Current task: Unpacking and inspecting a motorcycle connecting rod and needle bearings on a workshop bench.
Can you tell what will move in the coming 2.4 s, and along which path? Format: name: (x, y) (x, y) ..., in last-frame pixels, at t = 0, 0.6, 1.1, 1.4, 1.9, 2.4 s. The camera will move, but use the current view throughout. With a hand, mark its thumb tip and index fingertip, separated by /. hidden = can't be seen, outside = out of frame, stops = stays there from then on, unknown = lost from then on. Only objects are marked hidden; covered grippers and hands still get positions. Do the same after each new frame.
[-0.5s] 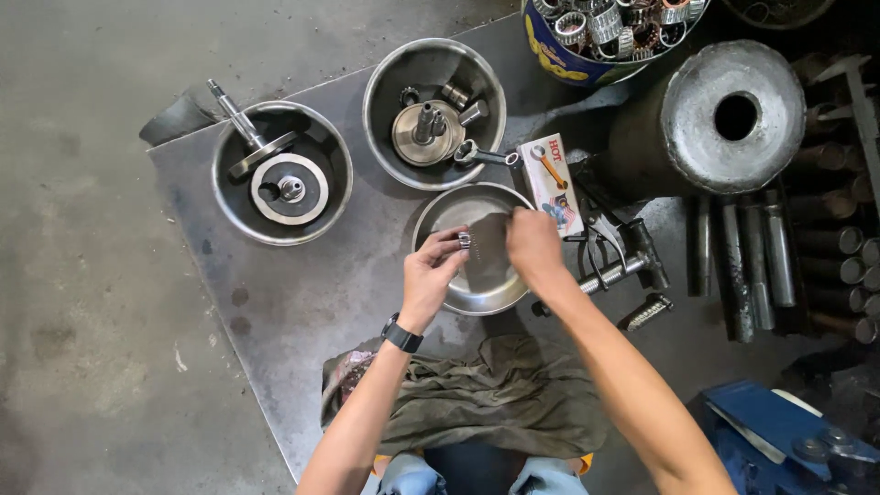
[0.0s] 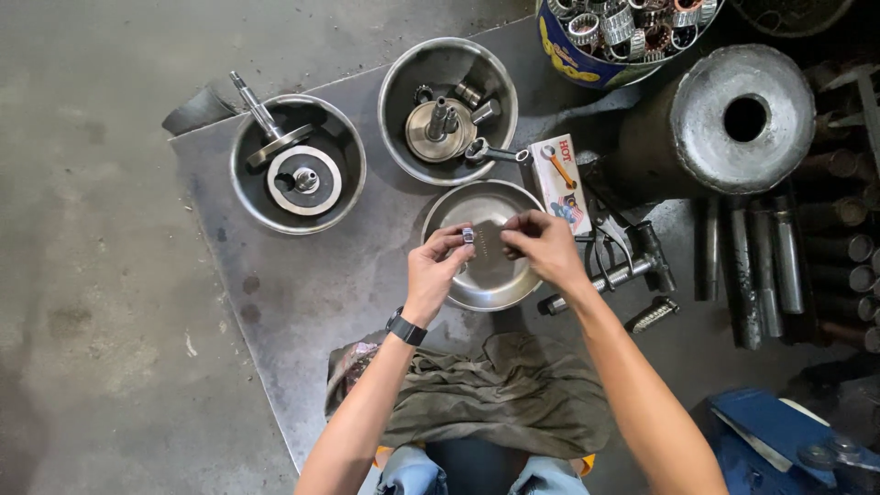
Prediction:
metal pliers with dark handles: (609, 241) (609, 241) (624, 239) (561, 265) (503, 247) (499, 247)
right hand: (506, 234)/(506, 230) (505, 236)/(509, 233) (623, 257)/(624, 243) (546, 276)/(550, 275) (504, 261)/(515, 245) (502, 259)/(520, 254)

